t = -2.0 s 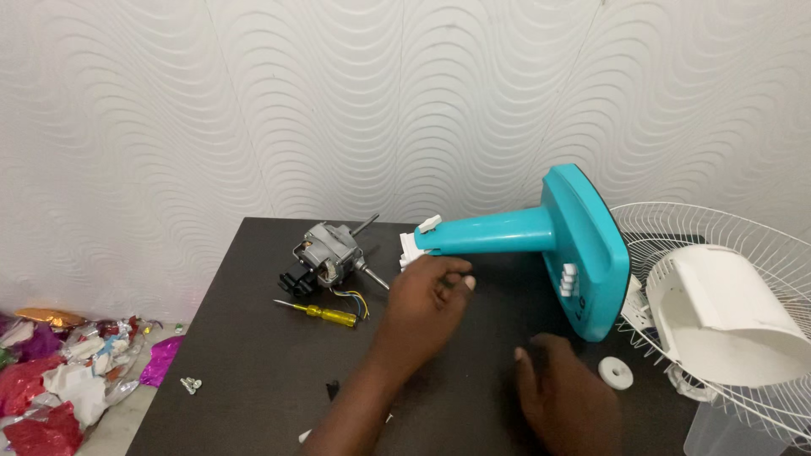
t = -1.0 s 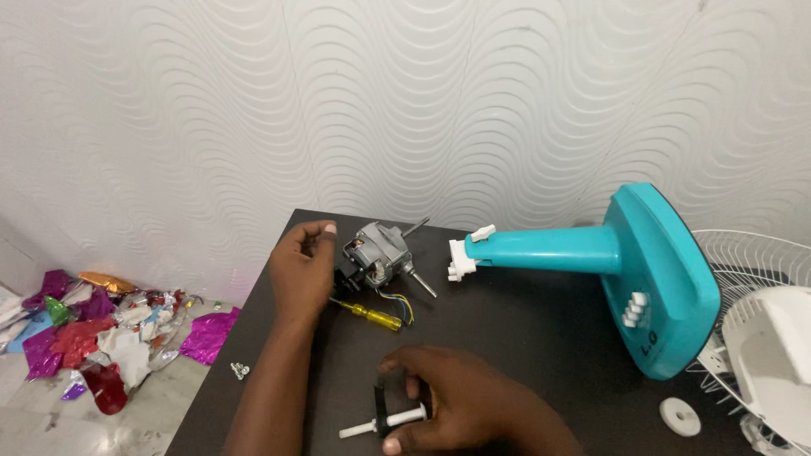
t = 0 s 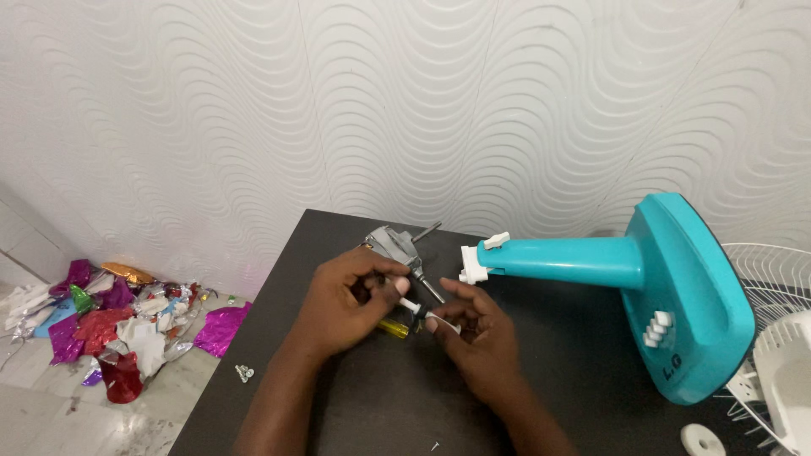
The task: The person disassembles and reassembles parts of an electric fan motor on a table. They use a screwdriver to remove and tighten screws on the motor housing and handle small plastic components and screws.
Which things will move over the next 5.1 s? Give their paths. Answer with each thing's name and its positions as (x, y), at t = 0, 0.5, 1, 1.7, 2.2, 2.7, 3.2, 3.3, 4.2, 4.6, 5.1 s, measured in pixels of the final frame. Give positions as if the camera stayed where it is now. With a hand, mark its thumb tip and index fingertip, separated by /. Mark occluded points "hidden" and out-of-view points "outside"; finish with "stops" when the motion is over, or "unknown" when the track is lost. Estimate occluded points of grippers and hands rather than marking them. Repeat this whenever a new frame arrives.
white plastic shaft: (409, 304) (403, 294) (404, 316) (391, 317) (385, 320) (379, 312) stops
white plastic flanged knob: (441, 322) (446, 305) (437, 317) (426, 321) (419, 322) (415, 312) (423, 309) (421, 309) (431, 306) stops
black plastic gearbox cover: (419, 317) (424, 309) (414, 325) (401, 321) (403, 327) (393, 320) (396, 317) (393, 317) (400, 315) stops
left hand: (403, 284)/(401, 273) (409, 300)/(412, 300) (398, 314)/(389, 332) (383, 317)/(394, 310) (384, 322)/(390, 310) (378, 315)/(380, 304) (376, 310)/(381, 302) (378, 314)/(377, 303) (376, 312)/(373, 291) (377, 315)/(368, 300) (377, 315)/(371, 297)
right hand: (431, 325)/(444, 284) (443, 304)/(438, 310) (428, 320)/(428, 314) (417, 328)/(423, 318) (424, 315)/(430, 329) (426, 316)/(427, 313) (429, 320)/(434, 301) (428, 321)/(434, 300) (437, 313)/(443, 297) stops

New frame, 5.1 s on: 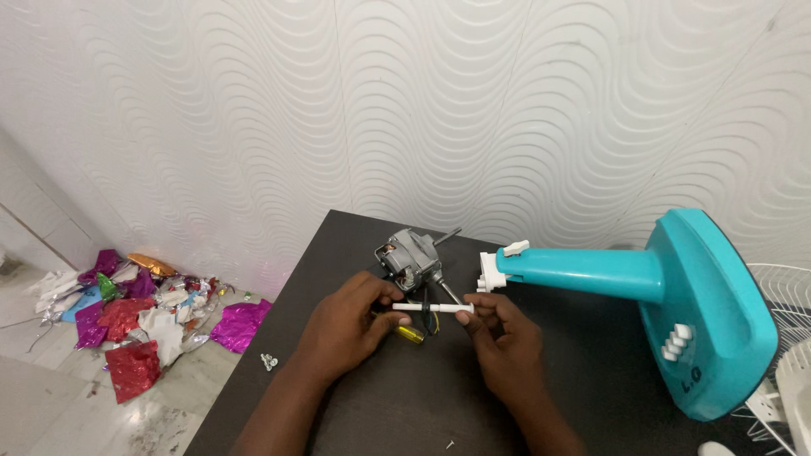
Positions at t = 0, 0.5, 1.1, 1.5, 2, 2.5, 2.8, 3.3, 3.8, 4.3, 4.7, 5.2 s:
white plastic shaft: (408, 307) (408, 306) (411, 306) (410, 307) (410, 313) (415, 314) (427, 329) (425, 326) (426, 325) (433, 331) (440, 324) (468, 322)
white plastic flanged knob: (456, 308) (456, 307) (455, 308) (457, 308) (457, 308) (454, 304) (450, 300) (438, 311) (436, 317) (437, 316) (431, 305) (429, 310)
black plastic gearbox cover: (426, 315) (426, 315) (424, 315) (425, 315) (420, 318) (424, 323) (437, 337) (441, 339) (448, 343) (452, 341) (455, 339) (459, 337)
left hand: (402, 314)/(396, 297) (402, 313)/(395, 298) (401, 307)/(398, 300) (402, 311)/(394, 303) (395, 315)/(392, 301) (402, 314)/(395, 304) (411, 329)/(412, 317) (414, 326)/(413, 314) (419, 325)/(423, 298) (425, 327)/(420, 310) (420, 318)/(413, 303) (421, 319)/(422, 302)
right hand: (459, 314)/(467, 297) (460, 313)/(468, 299) (459, 314)/(466, 299) (459, 314)/(466, 297) (461, 314)/(468, 299) (460, 315)/(466, 298) (450, 316)/(454, 307) (442, 329)/(444, 315) (442, 328)/(441, 308) (436, 342)/(445, 297) (449, 336)/(450, 300) (469, 335)/(464, 312)

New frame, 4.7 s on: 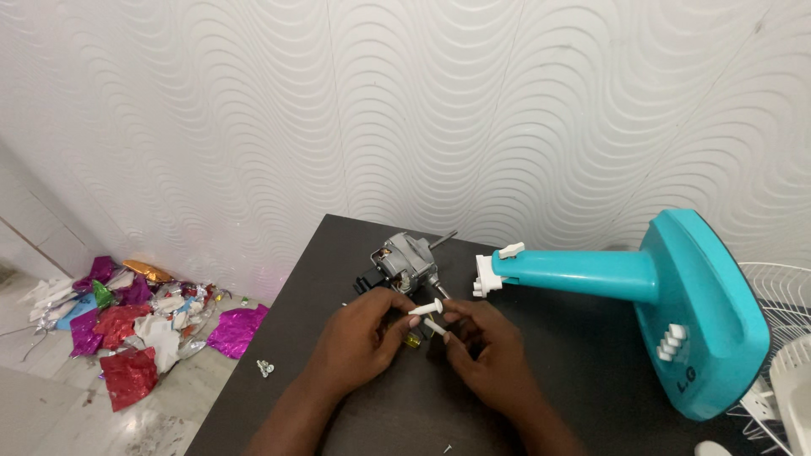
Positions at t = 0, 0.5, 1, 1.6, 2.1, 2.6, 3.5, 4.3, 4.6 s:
white plastic shaft: (436, 327) (464, 325) (484, 317) (496, 325) (503, 318) (512, 321) (520, 307) stops
white plastic flanged knob: (427, 308) (425, 313) (432, 325) (442, 339) (460, 340) (492, 323) (483, 328) (484, 339) (481, 339)
black plastic gearbox cover: (451, 342) (455, 340) (463, 331) (481, 337) (485, 334) (500, 339) (501, 346) stops
left hand: (415, 321)/(409, 307) (417, 322)/(417, 305) (425, 337)/(428, 315) (433, 350)/(439, 331) (448, 351)/(456, 332) (491, 335)/(492, 317) (493, 344)/(490, 312) (491, 351)/(485, 330) (488, 353)/(483, 333)
right hand: (446, 339)/(446, 302) (465, 337)/(460, 314) (473, 324)/(482, 314) (492, 333)/(497, 317) (495, 331)/(505, 317) (497, 333)/(507, 321) (510, 323)/(518, 309) (511, 323)/(514, 318) (515, 325)/(518, 320)

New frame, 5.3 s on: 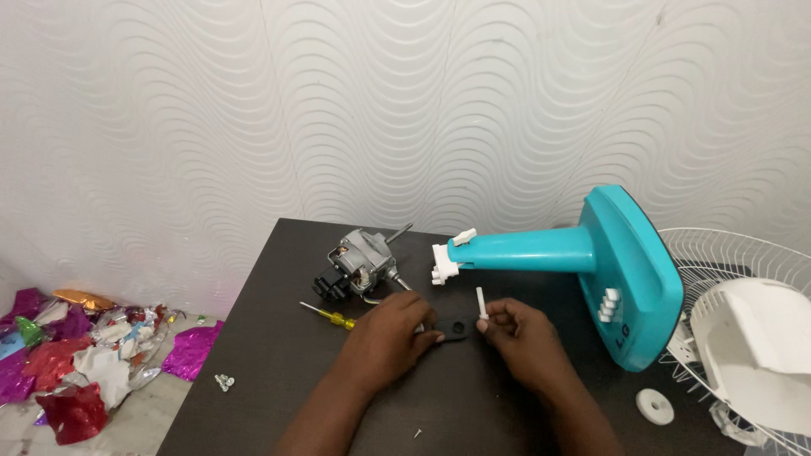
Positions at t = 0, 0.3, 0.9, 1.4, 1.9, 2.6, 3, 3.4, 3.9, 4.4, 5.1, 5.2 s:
white plastic shaft: (482, 307) (505, 337) (568, 406) (602, 406) (626, 411) (644, 414) (640, 411) (641, 411) (659, 420) stops
left hand: (440, 340)/(429, 322) (452, 345)/(441, 330) (565, 419)/(569, 404) (598, 411)/(584, 390) (611, 410)/(600, 395) (622, 408)/(615, 399) (625, 412)/(617, 402) (621, 414)/(615, 400) (525, 372)/(518, 361) (468, 322)/(461, 304) (424, 284)/(422, 276) (421, 282)/(419, 275)
right hand: (481, 326)/(484, 317) (505, 359)/(509, 343) (562, 412)/(574, 409) (619, 425)/(622, 416) (641, 428)/(640, 411) (645, 425)/(656, 410) (645, 423)/(655, 421) (646, 424)/(657, 422) (584, 411)/(587, 407) (522, 372)/(526, 373) (465, 340)/(469, 328) (462, 337)/(469, 323)

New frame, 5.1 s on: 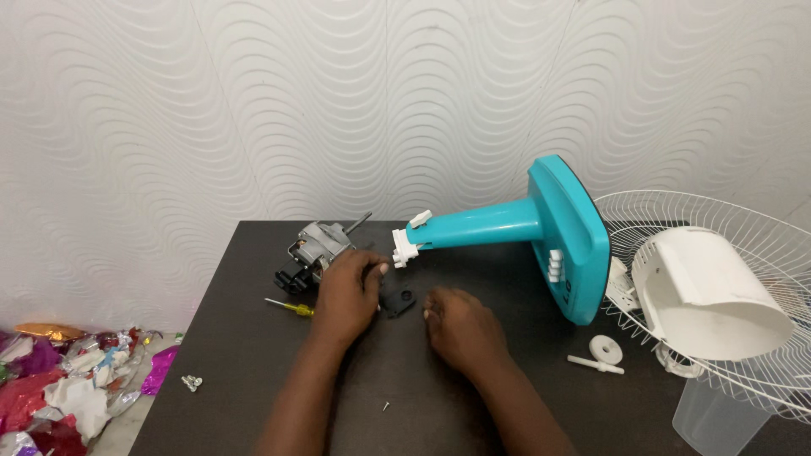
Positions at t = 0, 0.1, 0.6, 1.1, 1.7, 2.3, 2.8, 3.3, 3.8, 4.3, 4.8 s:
white plastic flanged knob: (375, 312) (375, 312) (375, 312) (375, 312) (375, 312) (375, 312) (375, 312) (375, 312) (375, 312) (429, 332) (482, 352)
black plastic gearbox cover: (398, 303) (398, 303) (398, 305) (428, 315) (486, 353) (512, 359) (532, 351) (547, 344) (541, 341) stops
left hand: (383, 266)/(381, 260) (380, 265)/(378, 259) (386, 267)/(384, 260) (425, 302)/(420, 295) (478, 353)/(475, 334) (517, 353)/(506, 337) (530, 346)/(524, 333) (428, 308)/(424, 282) (390, 297)/(377, 284) (404, 319)/(396, 302) (477, 338)/(476, 324)
right hand: (427, 315)/(431, 304) (424, 313)/(430, 299) (417, 313)/(412, 297) (445, 335)/(448, 311) (498, 366)/(506, 351) (524, 366)/(533, 356) (544, 363)/(551, 346) (554, 361)/(569, 350) (541, 360)/(553, 350) (511, 360)/(509, 347) (482, 377)/(505, 345)

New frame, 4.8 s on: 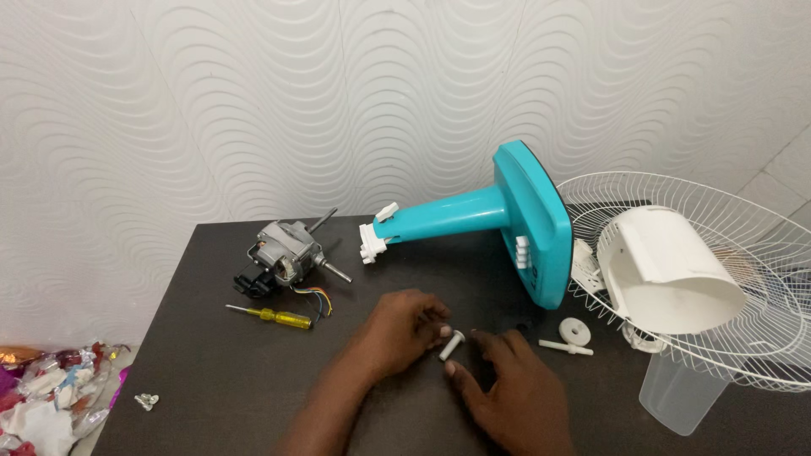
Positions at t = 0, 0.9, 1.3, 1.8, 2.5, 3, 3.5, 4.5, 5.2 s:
white plastic flanged knob: (451, 345) (542, 331) stops
small silver screw: (355, 406) (355, 406) (355, 406) (355, 406) (300, 377) (263, 358) (240, 353) (142, 398) hidden
left hand: (445, 331)/(444, 316) (421, 305)/(426, 290) (387, 275)/(389, 269) (363, 326)/(360, 310) (276, 377)/(271, 368) (246, 365)/(247, 351) (227, 360)/(226, 349) (128, 408)/(120, 406) (126, 409)/(117, 404)
right hand: (451, 370)/(474, 336) (549, 337)/(562, 339) (552, 343)/(565, 335) (489, 348)/(498, 340) (331, 397)/(334, 388) (262, 363)/(270, 356) (238, 349)/(234, 346) (245, 363)/(229, 354) (259, 330)/(258, 316)

